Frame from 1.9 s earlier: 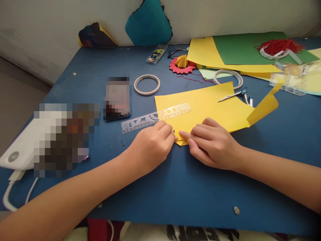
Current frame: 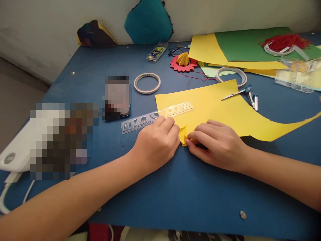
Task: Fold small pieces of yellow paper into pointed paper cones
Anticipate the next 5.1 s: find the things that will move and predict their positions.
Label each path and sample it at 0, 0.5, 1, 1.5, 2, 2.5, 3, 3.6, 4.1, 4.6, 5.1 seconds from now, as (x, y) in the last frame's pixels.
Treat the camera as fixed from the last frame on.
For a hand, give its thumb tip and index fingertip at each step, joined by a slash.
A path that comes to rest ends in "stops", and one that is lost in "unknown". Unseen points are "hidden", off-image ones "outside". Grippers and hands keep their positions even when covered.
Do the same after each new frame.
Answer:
left hand: (176, 132)/(174, 137) (173, 129)/(170, 134) (172, 129)/(170, 131) (173, 138)/(177, 134) (173, 142)/(179, 132) (174, 146)/(183, 135) (173, 148)/(181, 137) (174, 147)/(182, 136) (173, 135)/(174, 134) (174, 139)/(180, 134) (175, 143)/(181, 136)
right hand: (188, 140)/(192, 143) (186, 143)/(184, 137) (185, 142)/(184, 138) (187, 142)/(183, 136) (187, 143)/(183, 139) (188, 141)/(183, 138) (183, 142)/(178, 126) (185, 149)/(185, 141) (184, 149)/(186, 143) (186, 147)/(187, 143) (187, 144)/(190, 144)

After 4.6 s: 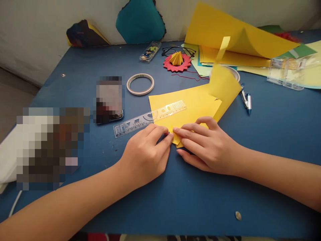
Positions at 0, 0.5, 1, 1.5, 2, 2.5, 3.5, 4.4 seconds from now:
left hand: (168, 141)/(174, 136) (169, 145)/(175, 137) (169, 145)/(175, 140) (167, 137)/(172, 129) (162, 132)/(170, 127) (165, 134)/(170, 127) (164, 136)/(169, 131) (167, 140)/(169, 131)
right hand: (180, 149)/(181, 144) (182, 146)/(185, 145) (182, 146)/(184, 145) (182, 146)/(181, 144) (181, 147)/(181, 144) (182, 148)/(170, 138) (181, 147)/(173, 141) (183, 144)/(175, 138)

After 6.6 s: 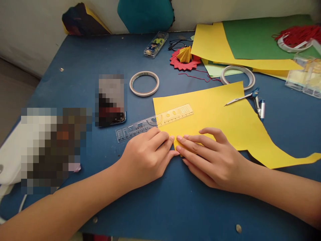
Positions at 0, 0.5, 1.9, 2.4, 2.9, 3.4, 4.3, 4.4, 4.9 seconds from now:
small folded yellow paper piece: (176, 145) (177, 145) (178, 146) (178, 148) (177, 147) (177, 146) (178, 147) (178, 147) (179, 150)
left hand: (173, 150)/(174, 142) (173, 151)/(173, 142) (175, 151)/(171, 155) (177, 153)/(177, 153) (171, 152)/(177, 146) (168, 149)/(165, 149) (168, 145)/(168, 142) (169, 147)/(167, 145) (174, 154)/(167, 155)
right hand: (186, 157)/(178, 151) (186, 158)/(179, 150) (194, 160)/(179, 149) (194, 160)/(177, 151) (194, 156)/(181, 151) (193, 157)/(181, 151) stops

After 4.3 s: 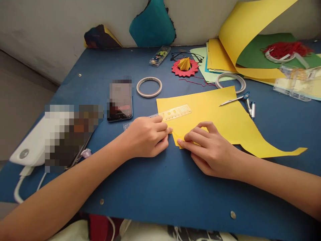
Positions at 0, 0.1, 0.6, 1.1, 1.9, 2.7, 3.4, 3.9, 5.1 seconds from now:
small folded yellow paper piece: (177, 139) (177, 139) (178, 141) (178, 141) (177, 146) (179, 144) (180, 147) (180, 150) (184, 142)
left hand: (168, 137)/(169, 136) (170, 138)/(168, 138) (173, 143)/(167, 146) (173, 143)/(168, 144) (172, 145)/(171, 143) (177, 149)/(170, 145) (176, 148)/(170, 149) (175, 150)/(177, 143) (180, 143)/(183, 145)
right hand: (190, 148)/(179, 144) (191, 148)/(179, 144) (191, 149)/(179, 145) (191, 150)/(179, 147) (189, 153)/(176, 148) (183, 149)/(180, 140) (182, 151)/(186, 148) (187, 147)/(184, 147) (189, 147)/(185, 137)

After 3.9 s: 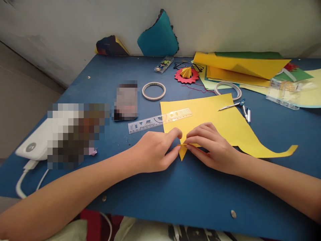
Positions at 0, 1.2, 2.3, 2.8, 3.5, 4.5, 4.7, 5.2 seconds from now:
small folded yellow paper piece: (183, 149) (187, 140) (184, 141) (185, 146) (184, 147) (185, 146) (185, 146) (182, 147)
left hand: (178, 148)/(179, 143) (183, 141)/(186, 143) (181, 137)/(182, 140) (182, 140)/(184, 143) (184, 141)/(185, 145) (180, 146)/(185, 141) (181, 147)/(185, 142) (178, 142)/(178, 146)
right hand: (189, 146)/(186, 146) (191, 145)/(188, 135) (190, 145)/(186, 140) (188, 148)/(188, 141) (192, 159)/(190, 154) (191, 157)/(187, 154) stops

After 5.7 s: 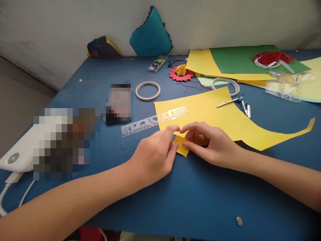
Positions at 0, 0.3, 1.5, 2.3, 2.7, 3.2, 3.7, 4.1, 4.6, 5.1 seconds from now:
left hand: (175, 143)/(181, 135) (177, 157)/(179, 147) (179, 159)/(182, 146) (176, 157)/(181, 148) (173, 159)/(182, 145) (174, 161)/(181, 151) (174, 161)/(183, 151) (175, 160)/(186, 149) stops
right hand: (186, 143)/(183, 136) (187, 142)/(186, 140) (190, 151)/(184, 139) (191, 152)/(183, 146) (191, 152)/(183, 145) (195, 145)/(188, 148) (195, 150)/(186, 147) (193, 151)/(186, 149) (192, 150)/(182, 142) (192, 150)/(180, 143)

